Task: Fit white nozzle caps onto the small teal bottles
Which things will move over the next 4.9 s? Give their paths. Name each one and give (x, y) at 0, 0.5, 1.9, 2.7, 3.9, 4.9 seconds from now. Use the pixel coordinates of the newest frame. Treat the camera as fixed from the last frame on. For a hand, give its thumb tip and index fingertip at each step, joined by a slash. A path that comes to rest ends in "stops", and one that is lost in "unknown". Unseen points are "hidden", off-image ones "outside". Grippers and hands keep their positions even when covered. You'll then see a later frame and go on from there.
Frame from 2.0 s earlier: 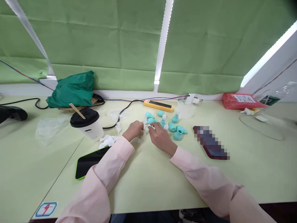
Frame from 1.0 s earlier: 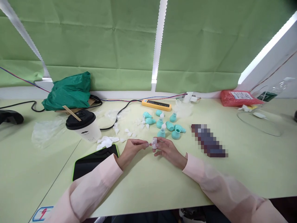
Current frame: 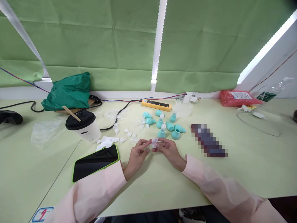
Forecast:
small teal bottle: (176, 134) (176, 134) (165, 139) (158, 154) (155, 162) (161, 150)
clear plastic connector: (155, 144) (154, 143) (148, 148) (145, 153) (146, 160) (152, 145)
left hand: (151, 148)/(153, 140) (148, 153)/(153, 139) (147, 145)/(149, 143) (145, 145)/(145, 146) (147, 153)/(148, 155) (143, 139)/(145, 139)
right hand: (156, 145)/(154, 140) (157, 145)/(155, 141) (162, 143)/(160, 135) (154, 159)/(154, 150) (149, 163)/(147, 159) (154, 150)/(154, 144)

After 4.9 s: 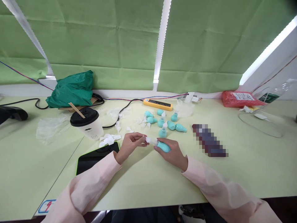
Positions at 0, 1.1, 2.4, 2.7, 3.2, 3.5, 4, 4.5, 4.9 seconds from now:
small teal bottle: (163, 147) (163, 149) hidden (152, 131) stops
clear plastic connector: (154, 142) (154, 145) hidden (152, 126) stops
white nozzle cap: (148, 140) (148, 141) hidden (153, 122) stops
clear plastic connector: hidden hidden hidden (127, 125) (141, 137) (143, 140) (146, 144) stops
left hand: (145, 136)/(147, 137) (149, 142)/(153, 142) (134, 140)/(135, 137) (127, 126)/(129, 120) (141, 138)/(144, 136) (143, 141)/(146, 138) (146, 144)/(150, 141) (148, 146)/(153, 145) (144, 142)/(151, 143)
right hand: (156, 147)/(156, 141) (154, 149)/(153, 149) (148, 125)/(147, 113) (145, 139)/(145, 139) (148, 142)/(146, 142) (151, 144)/(149, 143) (149, 146)/(147, 143) (149, 146)/(148, 146) (165, 133)/(167, 137)

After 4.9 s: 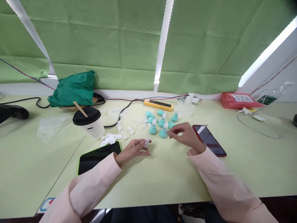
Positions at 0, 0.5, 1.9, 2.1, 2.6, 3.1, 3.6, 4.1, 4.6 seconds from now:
small teal bottle: (180, 128) (180, 128) (160, 151) (161, 150) (161, 150) (161, 151) (164, 149) (167, 150) (164, 155)
clear plastic connector: (147, 143) (146, 144) (148, 149) (149, 149) (150, 151) (149, 151) (155, 149) (158, 146) (157, 150)
white nozzle cap: (132, 132) (132, 132) (132, 132) (132, 132) (132, 132) (132, 132) (141, 136) (153, 142) (153, 147)
left hand: (146, 141)/(152, 142) (145, 142)/(149, 137) (152, 149)/(152, 148) (152, 152)/(153, 149) (152, 155)/(155, 150) (153, 153)/(154, 144) (135, 132)/(134, 133) (151, 141)/(153, 139) (150, 148)/(151, 145)
right hand: (167, 133)/(168, 137) (179, 132)/(178, 126) (155, 153)/(152, 147) (154, 154)/(152, 147) (155, 161)/(153, 152) (153, 157)/(154, 148) (157, 153)/(158, 148) (158, 150)/(156, 145) (158, 153)/(154, 147)

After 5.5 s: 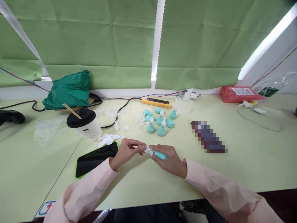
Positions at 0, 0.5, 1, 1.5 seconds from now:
small teal bottle: (161, 155) (160, 156) (176, 131) (178, 129)
clear plastic connector: (152, 152) (151, 154) (174, 125) (181, 124)
white nozzle cap: (147, 149) (147, 152) (171, 120) (182, 120)
left hand: (146, 148)/(147, 147) (147, 151)/(148, 151) (122, 135)/(122, 129) (131, 130)/(131, 126)
right hand: (152, 155)/(147, 148) (151, 158)/(146, 152) (175, 126)/(174, 123) (180, 124)/(182, 121)

